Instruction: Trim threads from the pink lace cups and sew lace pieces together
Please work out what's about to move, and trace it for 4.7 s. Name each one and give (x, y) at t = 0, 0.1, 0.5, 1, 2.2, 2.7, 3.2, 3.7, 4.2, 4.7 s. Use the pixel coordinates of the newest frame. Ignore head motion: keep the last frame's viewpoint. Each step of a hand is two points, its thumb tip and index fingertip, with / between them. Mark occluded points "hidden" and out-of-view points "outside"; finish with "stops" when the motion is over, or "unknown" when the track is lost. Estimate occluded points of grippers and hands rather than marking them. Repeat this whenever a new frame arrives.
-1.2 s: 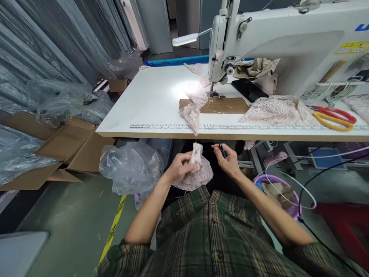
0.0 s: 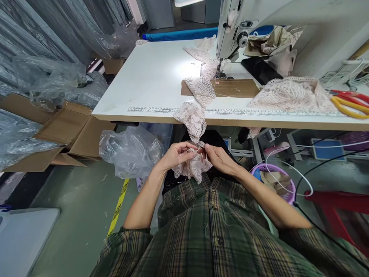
blue-handled thread snips: (202, 146) (199, 147) (200, 151) (206, 155) (205, 150) (217, 160) (213, 148) (221, 152) (227, 167) (221, 147)
pink lace cup: hidden hidden hidden hidden (182, 170) (190, 173) (190, 160) (189, 160) (183, 161) hidden
pink lace cup: (194, 162) (193, 163) (193, 162) (193, 161) (190, 160) (197, 170) (195, 158) (196, 157) (201, 186) (195, 158)
left hand: (198, 156)/(198, 152) (197, 155)/(198, 152) (197, 153)/(196, 155) (198, 151)/(197, 154) (195, 153)/(196, 152) (184, 174)/(186, 172) (183, 151)/(184, 152) (181, 157)/(182, 158) (184, 202)/(187, 203) (189, 154)/(189, 142)
right hand: (204, 146)/(201, 160) (200, 145)/(202, 160) (200, 148)/(200, 158) (195, 157)/(197, 158) (195, 155)/(196, 151) (207, 165)/(211, 169) (204, 151)/(209, 154) (212, 153)/(214, 154) (219, 176)/(222, 176) (212, 145)/(211, 144)

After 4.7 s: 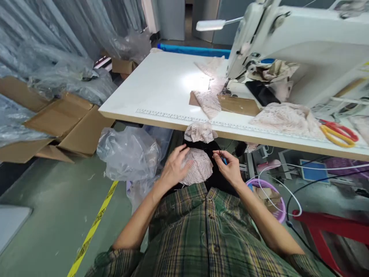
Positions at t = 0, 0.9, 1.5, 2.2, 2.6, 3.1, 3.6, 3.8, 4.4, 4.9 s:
blue-handled thread snips: (223, 158) (236, 152) (204, 155) (218, 167) (210, 172) (203, 153) (201, 154) (211, 150) (210, 141) (209, 132)
pink lace cup: (200, 132) (197, 161) (187, 167) (202, 161) (199, 161) (197, 163) (197, 160) (201, 163) stops
pink lace cup: (208, 104) (208, 104) (208, 104) (208, 104) (208, 104) (208, 104) (208, 104) (200, 123) (186, 136) (189, 142)
left hand: (191, 161)/(191, 149) (200, 174)/(193, 174) (185, 180)/(175, 194) (207, 159)/(202, 158) (204, 161)/(203, 160) (202, 159)/(202, 161) (201, 157)/(195, 164) (205, 146)/(201, 144) (183, 146)/(180, 151) (189, 163)/(188, 167)
right hand: (214, 154)/(213, 154) (228, 146)/(226, 151) (196, 156)/(191, 156) (209, 174)/(213, 173) (208, 176)/(203, 172) (205, 152)/(204, 163) (201, 154)/(204, 165) (213, 148)/(205, 155) (217, 138)/(206, 142) (195, 134)/(203, 136)

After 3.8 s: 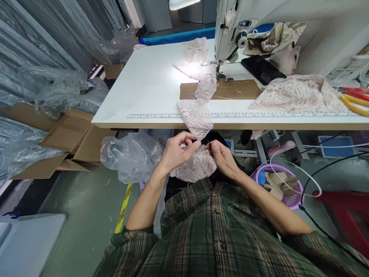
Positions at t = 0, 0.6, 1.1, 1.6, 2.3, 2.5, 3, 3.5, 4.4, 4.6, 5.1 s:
blue-handled thread snips: (209, 146) (207, 136) (204, 127) (208, 149) (209, 158) (203, 147) (199, 156) (208, 150) (206, 162) (243, 150) (257, 150)
pink lace cup: (195, 118) (184, 132) (187, 138) (189, 154) (195, 164) (194, 163) (191, 165) (191, 170) (192, 167) (227, 169) (241, 166)
left hand: (201, 143)/(198, 141) (178, 146)/(177, 151) (189, 161)/(189, 166) (177, 156)/(176, 151) (198, 161)/(198, 159) (196, 159)/(197, 158) (191, 157)/(189, 163) (198, 162)/(194, 169) (196, 153)/(197, 158) (189, 158)/(190, 150) (208, 156)/(208, 154)
right hand: (210, 144)/(205, 152) (213, 132)/(204, 137) (188, 132)/(199, 131) (199, 151)/(194, 155) (205, 160)/(207, 168) (204, 143)/(202, 157) (198, 152)/(197, 163) (193, 154)/(195, 159) (197, 164)/(198, 164) (228, 159)/(228, 159) (244, 156)/(244, 156)

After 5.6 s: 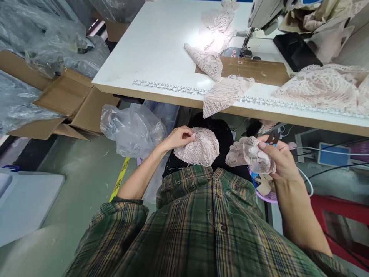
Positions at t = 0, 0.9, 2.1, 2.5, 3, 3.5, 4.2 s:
blue-handled thread snips: (272, 142) (217, 138) (212, 139) (225, 133) (221, 135) (223, 135) (230, 138)
stack of pink lace cups: (198, 147) (196, 150) (196, 150) (199, 149) (126, 71) (134, 61) (144, 48)
pink lace cup: (251, 155) (193, 146) (195, 144) hidden hidden hidden hidden
left hand: (196, 140)/(192, 141) (183, 136)/(181, 137) (197, 144)/(190, 127) (199, 144)/(193, 139) (109, 38)/(108, 38) unknown
right hand: (257, 144)/(257, 143) (207, 138)/(206, 139) (205, 139)/(206, 137) (220, 131)/(216, 134) (216, 128)/(213, 131) (218, 129)/(215, 132) (225, 135)/(221, 137)

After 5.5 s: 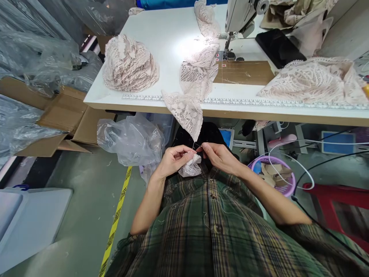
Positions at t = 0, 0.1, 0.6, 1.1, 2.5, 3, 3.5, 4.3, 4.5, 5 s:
blue-handled thread snips: (199, 148) (197, 147) (195, 150) (228, 122) (196, 138) (201, 142) (222, 138) (202, 141) (203, 140) (207, 137)
pink lace cup: (190, 165) (190, 164) (189, 165) (183, 161) (179, 163) (179, 164) (179, 157) (186, 163) (187, 161) (189, 148)
pink lace cup: (186, 114) (186, 114) (186, 114) (194, 119) (186, 151) (184, 153) (204, 150) (187, 154) (187, 152) (190, 145)
left hand: (196, 156)/(195, 156) (196, 156)/(195, 156) (195, 154)/(192, 159) (190, 147)/(189, 151) (192, 143)/(194, 146) (192, 144)/(193, 149) (179, 149)/(178, 143) (190, 149)/(190, 145) (182, 138)/(188, 143) (178, 139)/(178, 142)
right hand: (202, 144)/(198, 156) (196, 144)/(195, 156) (194, 151)/(202, 163) (218, 119)/(218, 126) (195, 135)/(196, 146) (191, 149)/(194, 149) (213, 145)/(213, 148) (190, 149)/(198, 150) (191, 145)/(199, 146) (197, 139)/(204, 142)

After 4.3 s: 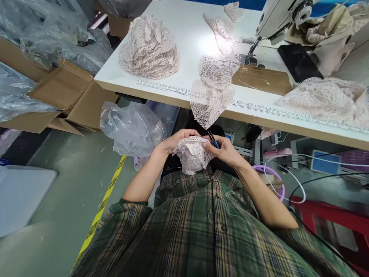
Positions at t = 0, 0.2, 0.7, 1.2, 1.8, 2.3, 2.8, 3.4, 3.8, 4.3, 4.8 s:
blue-handled thread snips: (213, 140) (211, 139) (213, 138) (214, 140) (222, 137) (240, 144) (209, 153) (218, 155) (204, 142) (202, 139) (211, 124)
pink lace cup: (191, 160) (191, 158) (192, 146) hidden hidden hidden hidden hidden hidden hidden hidden
pink lace cup: (193, 151) (192, 150) (194, 144) (193, 143) (198, 147) (198, 147) hidden hidden hidden hidden hidden
pink lace cup: (210, 103) (210, 103) (210, 103) (210, 103) (208, 104) (191, 140) (199, 151) (209, 156) (206, 154) (203, 153) (200, 143)
pink lace cup: (219, 70) (219, 70) (219, 70) (219, 70) (219, 70) (219, 70) (219, 70) (219, 70) (219, 70) (219, 70) (198, 120)
left hand: (201, 146)/(199, 143) (193, 134)/(196, 140) (184, 135)/(184, 138) (210, 147)/(210, 152) (197, 124)/(197, 123) (190, 161)/(186, 165) (205, 176)/(194, 184) (205, 152)/(204, 148) (201, 149)/(200, 151) (200, 146)/(197, 151) (201, 128)/(197, 129)
right hand: (201, 146)/(206, 149) (200, 142)/(205, 145) (204, 138)/(209, 142) (206, 140)/(210, 143) (214, 134)/(213, 136) (231, 141)/(225, 144) (204, 152)/(204, 153) (208, 154)/(205, 157) (203, 139)/(205, 153) (202, 141)/(203, 152) (203, 123)/(204, 123)

